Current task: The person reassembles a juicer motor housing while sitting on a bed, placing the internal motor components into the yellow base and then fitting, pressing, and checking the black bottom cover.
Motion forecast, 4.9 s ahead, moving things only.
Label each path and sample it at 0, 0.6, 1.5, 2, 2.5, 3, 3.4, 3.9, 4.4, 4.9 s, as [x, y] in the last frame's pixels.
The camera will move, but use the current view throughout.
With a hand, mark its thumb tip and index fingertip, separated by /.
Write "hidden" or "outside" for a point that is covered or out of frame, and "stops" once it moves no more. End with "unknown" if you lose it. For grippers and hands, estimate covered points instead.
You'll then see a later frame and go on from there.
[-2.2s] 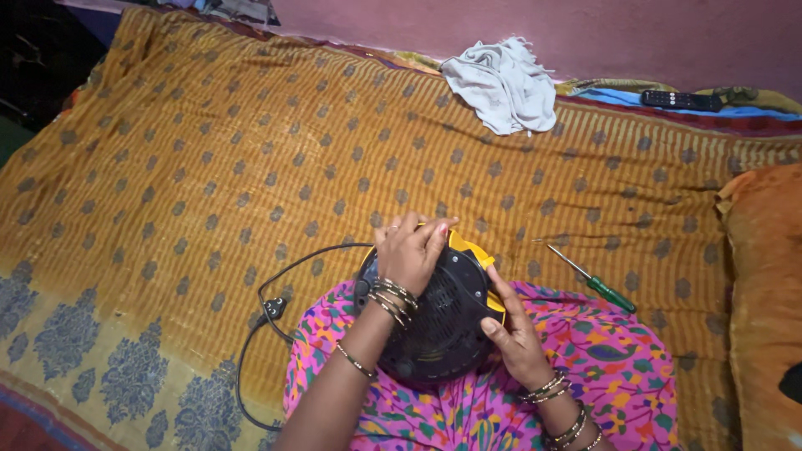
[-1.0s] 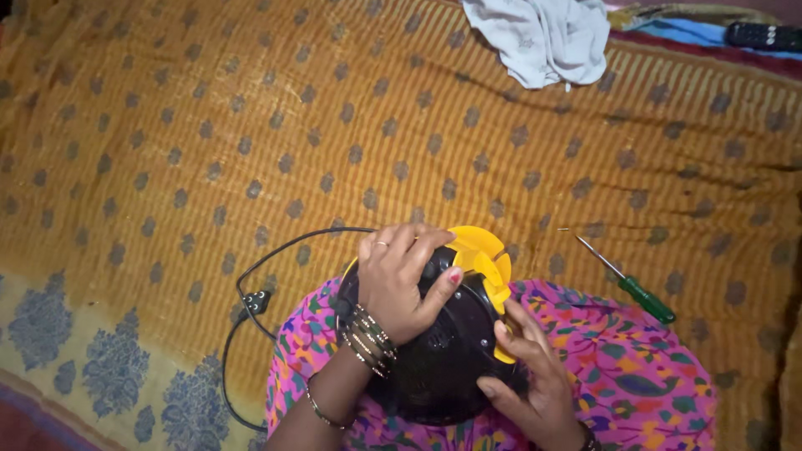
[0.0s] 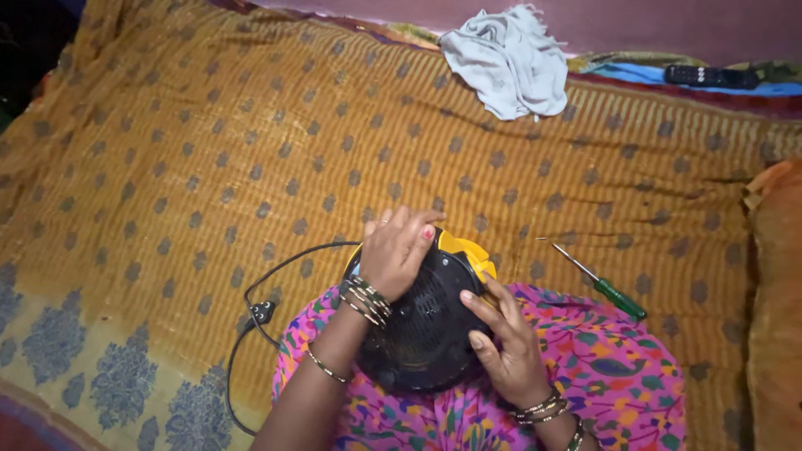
yellow juicer motor housing with black bottom cover: [421, 313] [416, 319] [410, 301] [436, 314] [427, 305] [410, 299] [414, 300] [412, 306] [407, 320] [403, 307]
left hand: [429, 229]/[437, 219] [441, 234]/[449, 220] [469, 330]/[440, 267] [488, 334]/[488, 302] [492, 328]/[485, 304] [485, 330]/[483, 302] [480, 327]/[487, 298] [496, 359]/[479, 298] [483, 381]/[462, 307] [480, 372]/[423, 290]
right hand: [470, 336]/[468, 295] [470, 341]/[469, 296] [483, 333]/[496, 285] [525, 349]/[533, 300] [488, 260]/[488, 236] [432, 261]/[426, 224] [434, 255]/[430, 226] [429, 256]/[425, 225] [446, 260]/[436, 231] [469, 352]/[484, 278]

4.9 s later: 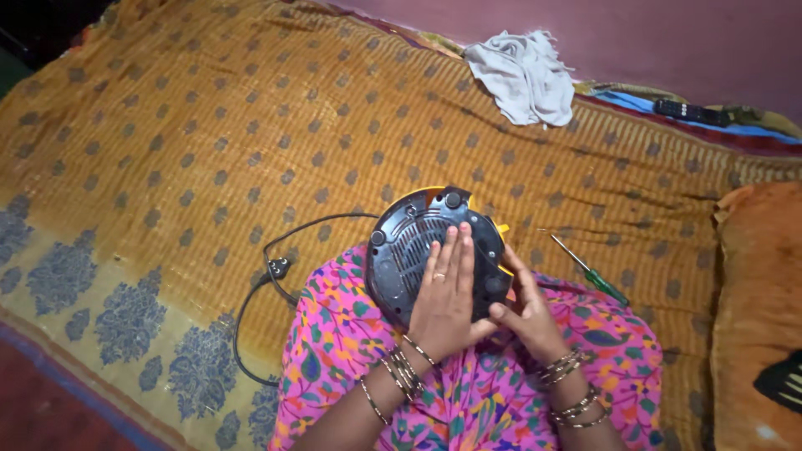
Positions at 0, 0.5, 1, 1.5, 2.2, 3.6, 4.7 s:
yellow juicer motor housing with black bottom cover: [437, 261] [446, 260] [446, 260] [499, 246] [529, 241] [468, 244] [467, 243]
left hand: [501, 319]/[465, 238] [417, 262]/[404, 222] [387, 248]/[376, 232] [444, 222]/[433, 205] [495, 216]/[475, 195] [415, 219]/[407, 202] [417, 212]/[407, 198]
right hand: [492, 303]/[506, 247] [490, 304]/[510, 253] [495, 302]/[518, 253] [571, 280]/[598, 241] [603, 275]/[612, 243] [523, 281]/[543, 249] [517, 284]/[538, 249]

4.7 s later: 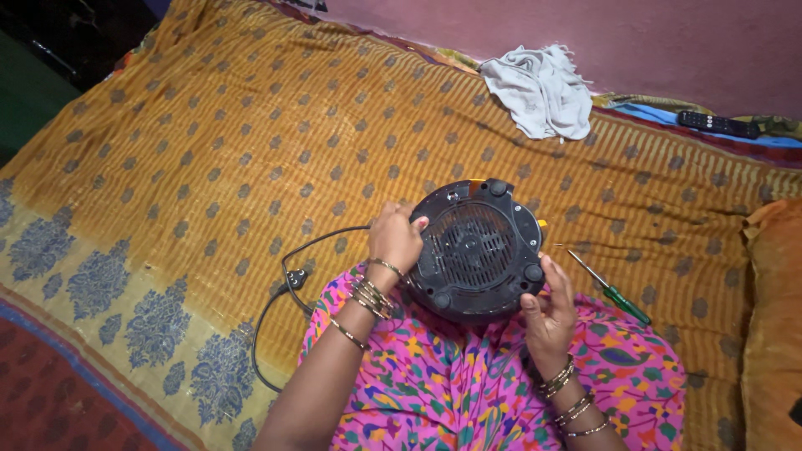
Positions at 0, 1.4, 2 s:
right hand: [525, 294]/[546, 259] [502, 315]/[544, 261] [500, 314]/[541, 260]

